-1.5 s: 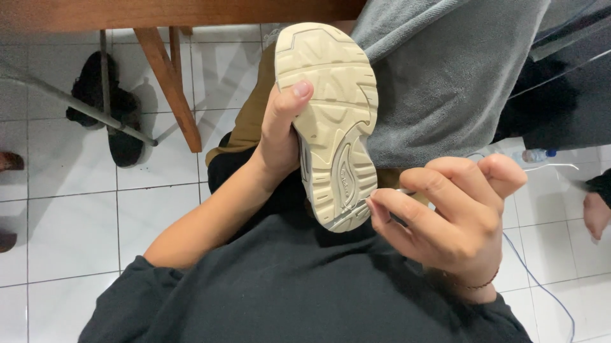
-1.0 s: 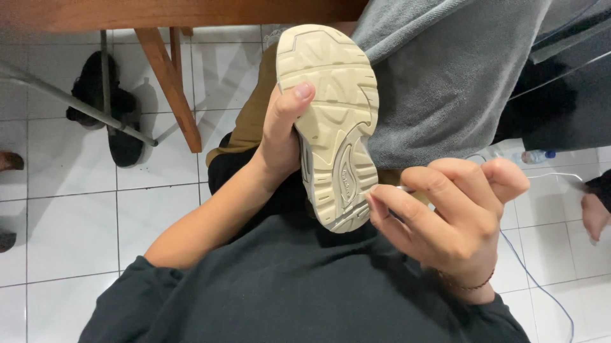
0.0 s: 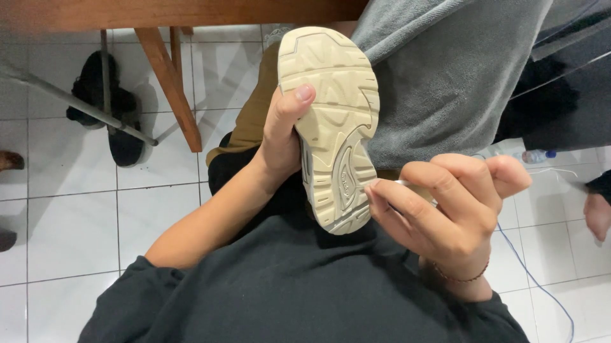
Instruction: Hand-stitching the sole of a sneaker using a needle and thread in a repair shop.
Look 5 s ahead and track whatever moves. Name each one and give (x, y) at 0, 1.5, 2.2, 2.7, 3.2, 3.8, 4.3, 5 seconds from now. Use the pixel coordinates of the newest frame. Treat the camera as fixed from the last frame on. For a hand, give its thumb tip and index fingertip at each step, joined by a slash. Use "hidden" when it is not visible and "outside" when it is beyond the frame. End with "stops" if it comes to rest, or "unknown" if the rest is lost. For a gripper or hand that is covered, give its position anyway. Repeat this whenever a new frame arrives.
thin metal hooked pick: (405, 183) (457, 142) (410, 158) (422, 152) (424, 149) (420, 152) (417, 153) (423, 151)
right hand: (373, 176)/(384, 195) (433, 138)/(433, 139) (389, 149)/(375, 159) (407, 140)/(386, 153) (410, 137)/(389, 149) (409, 136)/(383, 151) (401, 142)/(383, 153) (408, 139)/(385, 151)

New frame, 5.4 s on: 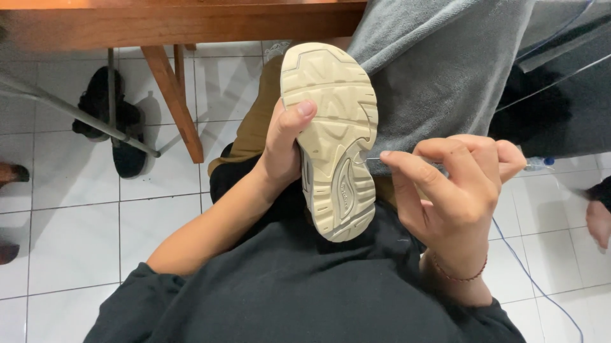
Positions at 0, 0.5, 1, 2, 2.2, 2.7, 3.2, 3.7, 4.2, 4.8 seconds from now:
thin metal hooked pick: (418, 158) (413, 160) (413, 160) (412, 159) (417, 160) (416, 159) (415, 171) (421, 162) (422, 159) (482, 119)
left hand: (310, 104)/(344, 80) (310, 106)/(343, 75) (310, 106)/(344, 82) (309, 106)/(343, 80) (310, 106)/(343, 80) (308, 104)/(343, 77) (302, 95)/(343, 92) (295, 91)/(341, 89) (297, 91)/(343, 96) (305, 98)/(353, 92)
right hand: (401, 146)/(384, 159) (397, 147)/(379, 159) (395, 148)/(379, 160) (398, 145)/(379, 158) (401, 147)/(382, 162) (396, 147)/(383, 160) (384, 163)/(377, 176) (390, 155)/(386, 165) (390, 153)/(386, 161) (469, 120)/(450, 115)

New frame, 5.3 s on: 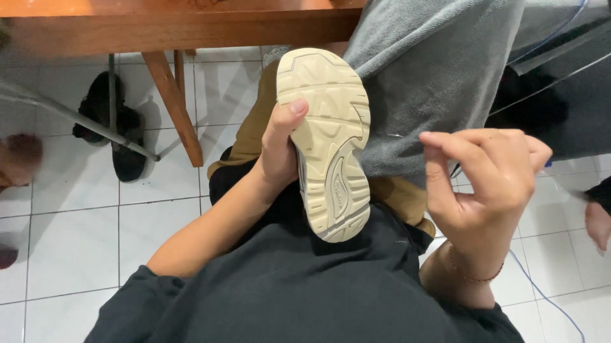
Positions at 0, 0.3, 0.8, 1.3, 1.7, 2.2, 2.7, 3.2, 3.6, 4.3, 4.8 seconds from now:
thin metal hooked pick: (453, 143) (387, 167) (380, 164) (380, 164) (380, 164) (383, 162) (410, 157) (403, 160) (406, 160) stops
right hand: (430, 141)/(422, 142) (376, 163)/(356, 168) (375, 160)/(347, 163) (371, 160)/(346, 164) (371, 161)/(347, 164) (377, 158)/(355, 158) (396, 148)/(377, 157) (391, 148)/(368, 158) (394, 150)/(372, 160) (395, 150)/(372, 161) (395, 154)/(376, 163)

